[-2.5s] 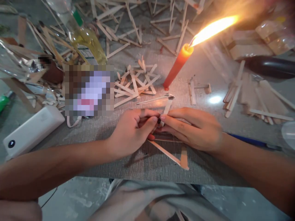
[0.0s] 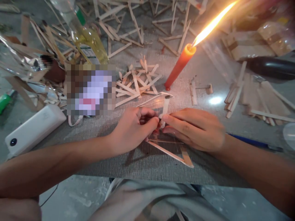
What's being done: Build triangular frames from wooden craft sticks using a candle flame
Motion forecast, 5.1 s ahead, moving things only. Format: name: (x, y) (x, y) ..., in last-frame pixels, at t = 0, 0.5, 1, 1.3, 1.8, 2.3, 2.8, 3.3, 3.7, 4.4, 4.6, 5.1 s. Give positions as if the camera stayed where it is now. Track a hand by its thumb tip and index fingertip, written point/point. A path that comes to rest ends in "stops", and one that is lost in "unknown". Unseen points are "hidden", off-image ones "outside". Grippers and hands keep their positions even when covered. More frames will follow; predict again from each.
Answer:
craft stick triangle with dark joints: (176, 152) (175, 149) (179, 153) (183, 157) (182, 158) (180, 160) (183, 160) (178, 161) (168, 167) (170, 165) (176, 163) (184, 147)
craft stick triangle with upright stick: (159, 103) (157, 99) (157, 105) (162, 110) (165, 110) (164, 112) (165, 112) (164, 113) (170, 113) (161, 111) (162, 112) (159, 100)
left hand: (160, 123)/(161, 127) (159, 117)/(160, 121) (160, 123)/(160, 129) (166, 126)/(167, 129) (166, 130)/(170, 128) (168, 131)/(167, 134) (163, 129)/(170, 130) (163, 136)/(167, 132) (160, 135)/(161, 132) (159, 130)/(163, 130) (160, 134)/(166, 131) (159, 127)/(161, 114)
right hand: (168, 127)/(162, 121) (170, 146)/(171, 145) (194, 132)/(176, 129) (165, 120)/(174, 127) (168, 121)/(175, 129) (165, 123)/(172, 130) (168, 120)/(174, 129) (170, 129)/(166, 127) (170, 133)/(169, 132) (171, 130)/(168, 127) (170, 130)/(167, 126) (217, 137)/(185, 125)

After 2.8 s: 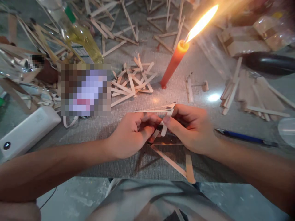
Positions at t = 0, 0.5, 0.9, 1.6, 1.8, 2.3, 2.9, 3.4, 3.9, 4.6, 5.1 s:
craft stick triangle with dark joints: (178, 158) (174, 160) (164, 166) (166, 164) (172, 162) (179, 145) (197, 127) (202, 120) (177, 114) (184, 115) (184, 116)
craft stick triangle with upright stick: (160, 111) (159, 112) (166, 111) (156, 110) (157, 110) (154, 99) (163, 115) (166, 130) (163, 129) (164, 138) (164, 140)
left hand: (159, 128)/(166, 128) (159, 135)/(163, 131) (156, 134)/(157, 131) (154, 129)/(158, 129) (156, 133)/(162, 130) (155, 126)/(157, 112) (151, 127)/(164, 110) (153, 132)/(158, 104) (164, 132)/(158, 126) (163, 132)/(161, 134) (166, 132)/(157, 132)
right hand: (163, 118)/(169, 127) (166, 128)/(161, 125) (165, 131)/(164, 131) (166, 128)/(163, 126) (165, 128)/(162, 125) (210, 135)/(179, 124) (237, 111)/(214, 122) (255, 83)/(223, 104) (203, 87)/(196, 101) (167, 136)/(168, 130) (163, 133)/(164, 132)

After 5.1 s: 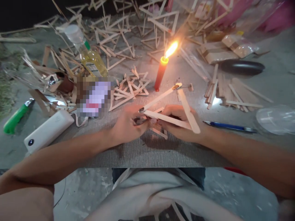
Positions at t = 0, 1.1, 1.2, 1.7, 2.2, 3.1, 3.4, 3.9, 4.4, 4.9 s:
craft stick triangle with dark joints: (173, 110) (175, 112) (176, 115) (177, 116) (178, 117) (176, 120) (174, 119) (174, 119) (174, 119) (175, 122)
left hand: (159, 122)/(153, 124) (154, 122)/(154, 118) (153, 122)/(153, 121) (155, 125)/(153, 128) (150, 126)/(153, 118) (139, 101)/(140, 103) (136, 101)/(137, 98) (142, 102)/(136, 87) (142, 108)/(144, 98) (151, 129)/(160, 114)
right hand: (157, 124)/(158, 123) (159, 125)/(157, 125) (157, 127)/(156, 124) (158, 133)/(158, 128) (159, 129)/(160, 124) (172, 130)/(167, 126) (182, 124)/(185, 124) (193, 96)/(197, 99) (188, 99)/(192, 103) (193, 107)/(197, 113)

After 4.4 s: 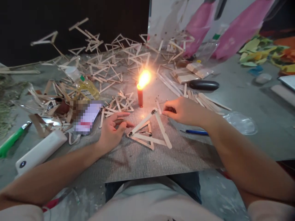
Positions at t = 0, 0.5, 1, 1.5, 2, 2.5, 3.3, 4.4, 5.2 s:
craft stick triangle with dark joints: (152, 131) (152, 133) (152, 133) (153, 130) (148, 124) (150, 127) (151, 129) (147, 135) (144, 141)
craft stick triangle with upright stick: (144, 138) (144, 140) (143, 140) (145, 139) (144, 140) (143, 140) (137, 140) (137, 142) (137, 144)
left hand: (127, 123)/(129, 115) (135, 141)/(140, 127) (136, 139)/(138, 130) (137, 136)/(137, 132) (139, 138)/(136, 131) (138, 130)/(134, 127) (135, 133)/(134, 130) (141, 138)/(138, 131) (139, 135)/(137, 133)
right hand: (163, 114)/(168, 116) (163, 121)/(168, 124) (153, 128)/(153, 129) (161, 119)/(156, 121) (158, 123)/(154, 117) (155, 121)/(153, 119) (162, 115)/(163, 114) (153, 160)/(157, 160) (155, 142)/(162, 146)

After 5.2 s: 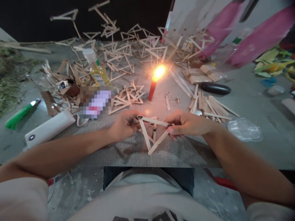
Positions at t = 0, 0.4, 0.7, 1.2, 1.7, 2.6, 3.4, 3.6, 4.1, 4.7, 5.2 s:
craft stick triangle with dark joints: (153, 131) (152, 126) (151, 121) (147, 127) (144, 127) (145, 117) (145, 115) (145, 116) (142, 110) (143, 119) (148, 122)
craft stick triangle with upright stick: (148, 131) (148, 131) (148, 131) (148, 131) (148, 131) (150, 127) (146, 133) (147, 133) (145, 120) (142, 125) (148, 135)
left hand: (149, 125)/(147, 123) (147, 121)/(145, 120) (144, 117)/(142, 118) (139, 116)/(144, 115) (140, 112)/(141, 121) (147, 118)/(145, 121) (146, 111)/(140, 120) (145, 114)/(143, 120) (141, 110)/(132, 107) (147, 120)/(144, 112) (152, 128)/(150, 118)
right hand: (167, 132)/(170, 138) (172, 114)/(173, 125) (166, 111)/(166, 119) (157, 121)/(161, 125) (151, 120)/(154, 125) (151, 118)/(154, 124) (150, 120)/(158, 129) (153, 117)/(155, 125) (149, 118)/(148, 113) (148, 124)/(147, 116) (151, 127)/(149, 124)

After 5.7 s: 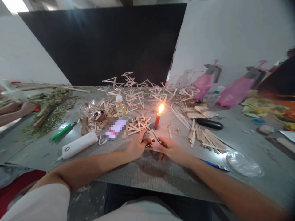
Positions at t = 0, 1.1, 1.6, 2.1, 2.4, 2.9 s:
craft stick triangle with dark joints: (151, 138) hidden hidden (92, 111) hidden hidden
craft stick triangle with upright stick: (151, 145) hidden hidden (92, 113) hidden hidden
right hand: (154, 142)/(151, 145) (154, 147)/(150, 143) (154, 150)/(150, 147) (153, 154)/(149, 150) (154, 154)/(149, 152) (156, 149)/(153, 151)

